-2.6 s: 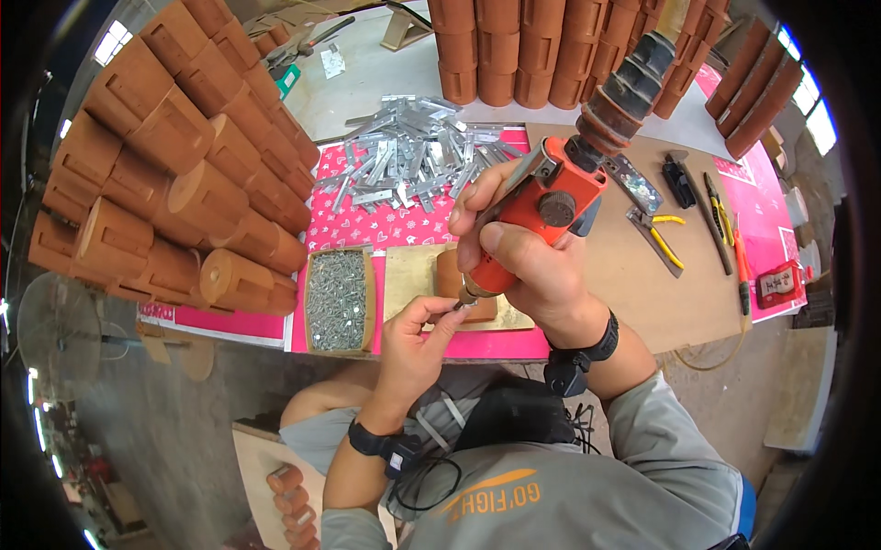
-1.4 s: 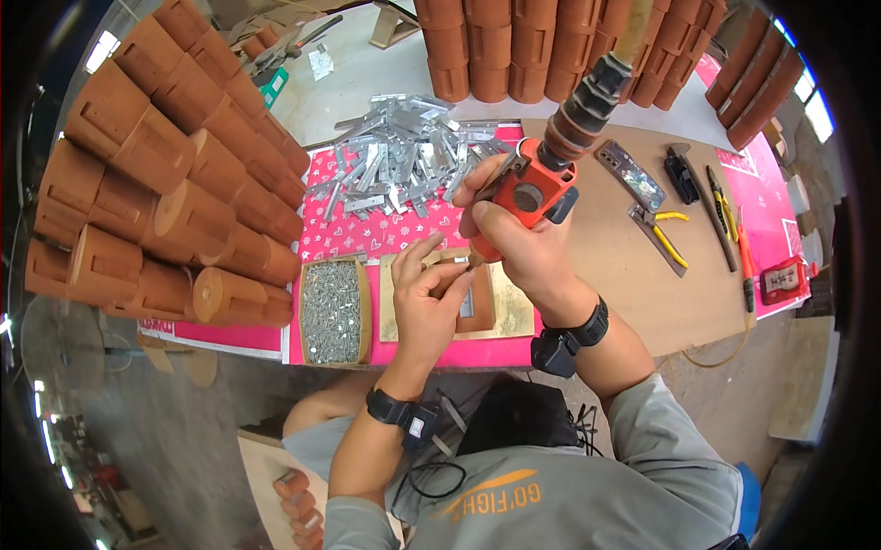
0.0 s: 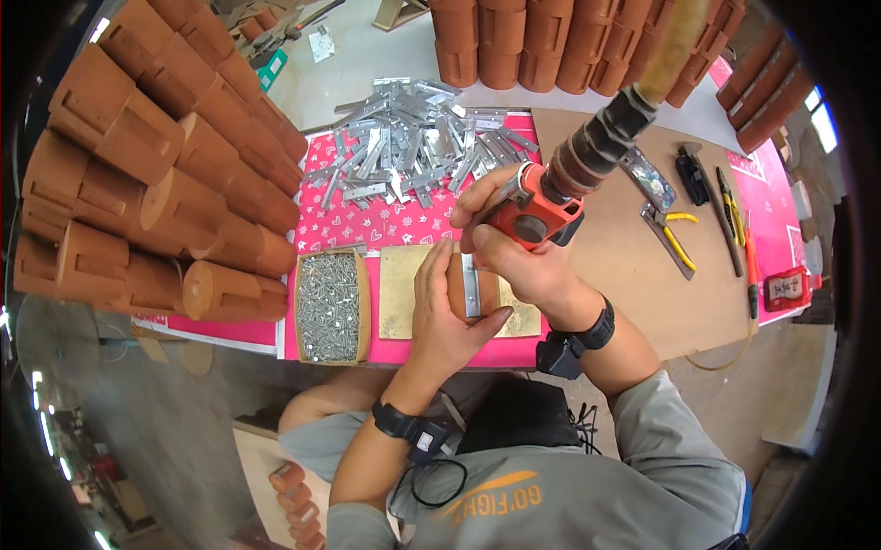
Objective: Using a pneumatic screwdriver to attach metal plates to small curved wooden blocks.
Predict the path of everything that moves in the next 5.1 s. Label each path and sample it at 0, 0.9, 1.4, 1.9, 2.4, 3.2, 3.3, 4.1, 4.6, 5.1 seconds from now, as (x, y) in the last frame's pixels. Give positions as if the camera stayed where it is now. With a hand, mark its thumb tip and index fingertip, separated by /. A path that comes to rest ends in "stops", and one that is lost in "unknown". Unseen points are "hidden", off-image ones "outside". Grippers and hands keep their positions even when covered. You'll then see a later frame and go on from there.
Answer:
red pneumatic screwdriver: (531, 214) (552, 229) (555, 226) (577, 206) (601, 254) hidden hidden hidden hidden hidden
brown cylindrical wooden block: (472, 287) (470, 290) (471, 315) (416, 383) (263, 482) (275, 456) (274, 456) (281, 454) stops
left hand: (504, 313)/(447, 243) (461, 337)/(443, 248) (475, 335)/(443, 280) (454, 399)/(418, 333) (288, 463)/(249, 466) (300, 442)/(269, 439) (299, 443)/(268, 442) (300, 443)/(275, 444) stops
right hand: (475, 234)/(472, 210) (519, 241)/(526, 216) (531, 237)/(529, 223) (550, 216)/(546, 209) (612, 230)/(601, 203) (372, 492)/(363, 478) (370, 489)/(362, 474) (364, 477)/(356, 463) (361, 478)/(353, 463) (356, 476)/(346, 460)

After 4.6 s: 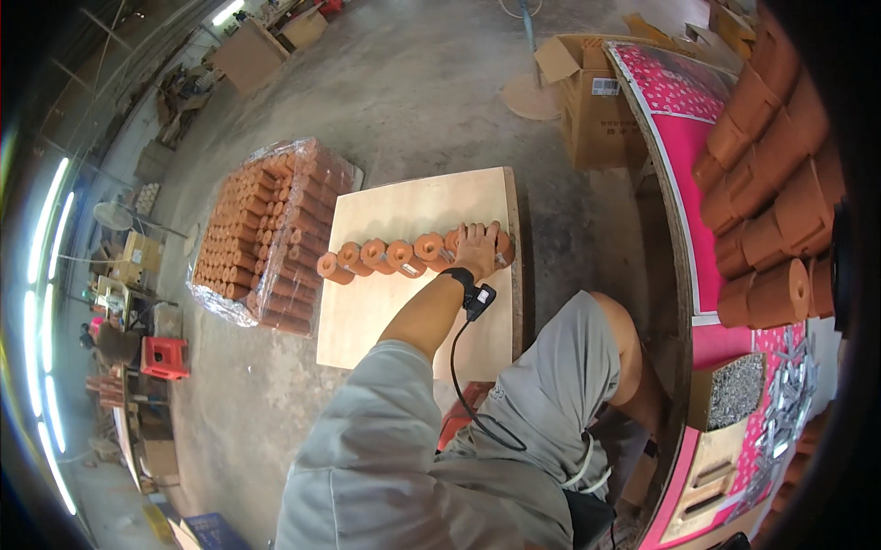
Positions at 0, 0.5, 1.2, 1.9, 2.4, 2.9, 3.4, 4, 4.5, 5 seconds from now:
brown cylindrical wooden block: (779, 294) (779, 294) (779, 294) (779, 294) (779, 294) (779, 294) (771, 275) (801, 335) (743, 464) (718, 489)
left hand: (503, 266)/(494, 223) (496, 264)/(493, 227) (371, 267)/(347, 236) (367, 285)/(346, 253) (372, 359)/(337, 358) (518, 277)/(525, 246) (758, 313)/(778, 259) (779, 363)/(810, 292) (715, 476)/(757, 415) (689, 489)/(727, 459)
right hand: (604, 455)/(612, 437) (605, 450)/(614, 429) (606, 435)/(614, 414) (600, 437)/(609, 414) (591, 458)/(601, 428) outside unknown

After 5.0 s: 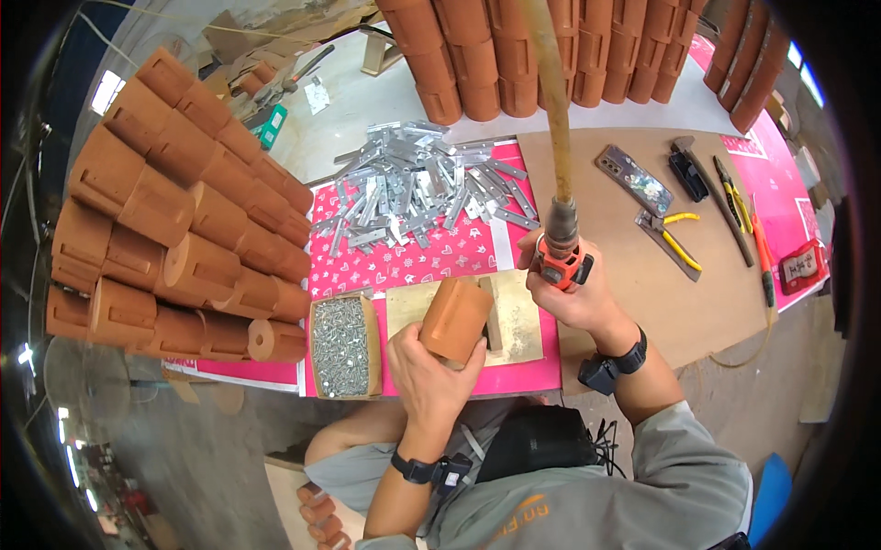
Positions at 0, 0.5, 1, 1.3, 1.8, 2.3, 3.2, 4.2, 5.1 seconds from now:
red pneumatic screwdriver: (562, 261) (561, 264) (563, 273) (560, 278) (556, 278) (548, 272) (545, 270) (557, 264) (576, 249)
flat metal plate: hidden hidden hidden hidden hidden hidden (470, 286) (468, 314) (461, 316)
left hand: (473, 343)/(419, 322) (470, 328)/(439, 358) (471, 336)/(431, 358) (439, 304)/(406, 328) (364, 294)/(361, 287) (364, 286)/(360, 283) (470, 271)/(463, 260) (462, 293)/(460, 284) (354, 345)/(345, 331)
right hand: (532, 282)/(527, 248) (531, 283)/(527, 250) (534, 291)/(532, 258) (539, 287)/(527, 260) (529, 299)/(523, 258) (528, 292)/(522, 257) (533, 288)/(521, 258) (528, 285)/(525, 254) (548, 269)/(542, 243)

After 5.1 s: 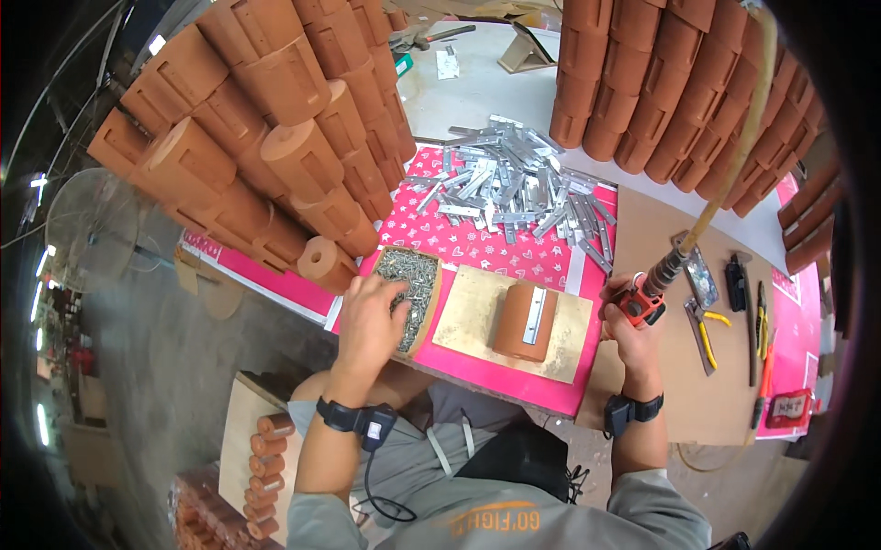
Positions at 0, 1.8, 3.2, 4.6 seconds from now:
red pneumatic screwdriver: (637, 302) (647, 319) (629, 326) (605, 285)
small silver screw: hidden (456, 336) (523, 369) (530, 329)
left hand: (406, 303)/(403, 286) (452, 337)/(453, 328) (518, 375)/(515, 367) (529, 338)/(526, 323)
right hand: (608, 309)/(613, 286) (610, 323)/(614, 298) (574, 334)/(578, 296) (566, 289)/(572, 264)

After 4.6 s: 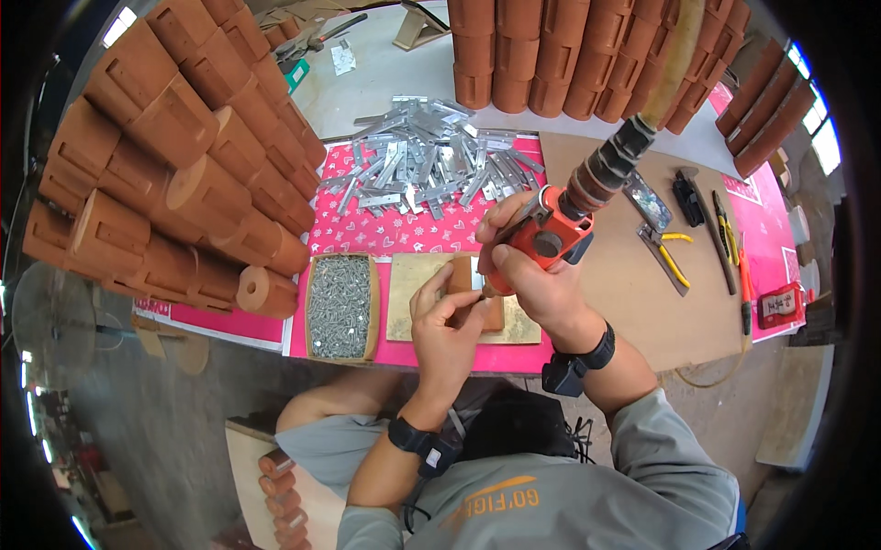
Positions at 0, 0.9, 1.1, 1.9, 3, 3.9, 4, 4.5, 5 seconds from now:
red pneumatic screwdriver: (540, 236) (531, 247) (529, 236) (522, 234) (563, 233) (579, 217) (571, 207) (536, 205) (539, 214)
small silver screw: hidden hidden hidden hidden (463, 317) (489, 286) (487, 275) (473, 275) hidden
left hand: (484, 308)/(476, 294) (500, 328)/(452, 274) (443, 329)/(413, 286) (337, 307)/(334, 302) (467, 321)/(467, 313) (489, 294)/(483, 284) (491, 284)/(486, 276) (480, 287)/(472, 265) (504, 309)/(452, 249)
right hand: (498, 251)/(498, 224) (489, 266)/(488, 242) (489, 257)/(486, 232) (483, 255)/(473, 224) (510, 261)/(493, 217) (530, 228)/(527, 195) (526, 217)/(522, 187) (496, 213)/(495, 187) (497, 226)/(499, 206)

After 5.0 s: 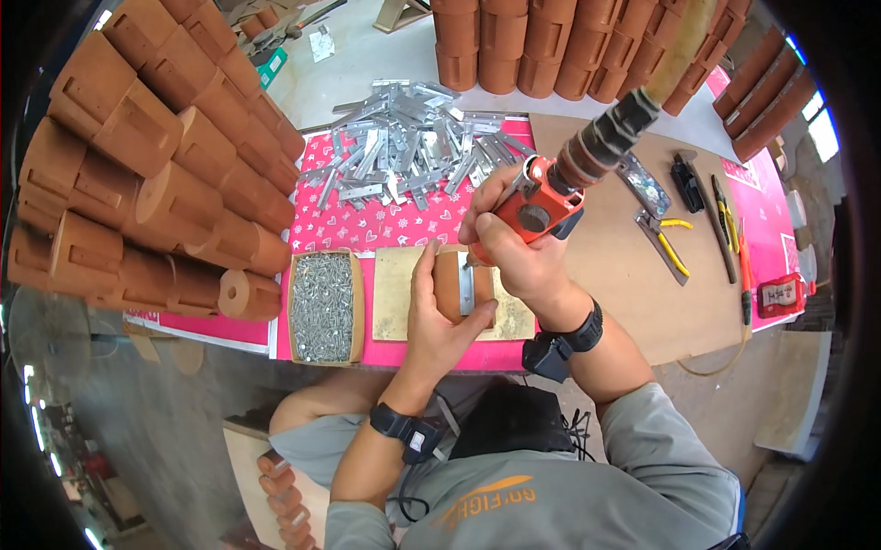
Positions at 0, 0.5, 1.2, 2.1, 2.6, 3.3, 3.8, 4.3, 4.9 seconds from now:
red pneumatic screwdriver: (530, 206) (508, 198) (557, 232) (546, 249) (536, 245) (543, 242) (538, 241) (526, 232) (530, 218)
flat metal plate: hidden hidden hidden hidden (439, 216) (457, 244) (459, 285) (455, 282) (444, 272)
left hand: (495, 305)/(438, 242) (478, 318)/(433, 249) (458, 331)/(428, 246) (402, 198)/(406, 171) (452, 223)/(428, 176) (466, 255)/(462, 219) (471, 272)/(462, 248) (461, 332)/(459, 246) (465, 317)/(437, 237)
right hand: (485, 220)/(486, 198) (465, 216)/(459, 188) (518, 241)/(521, 220) (510, 260)/(516, 240) (506, 257)/(511, 229) (508, 254)/(512, 229) (501, 254)/(509, 228) (504, 246)/(506, 223) (499, 230)/(502, 214)

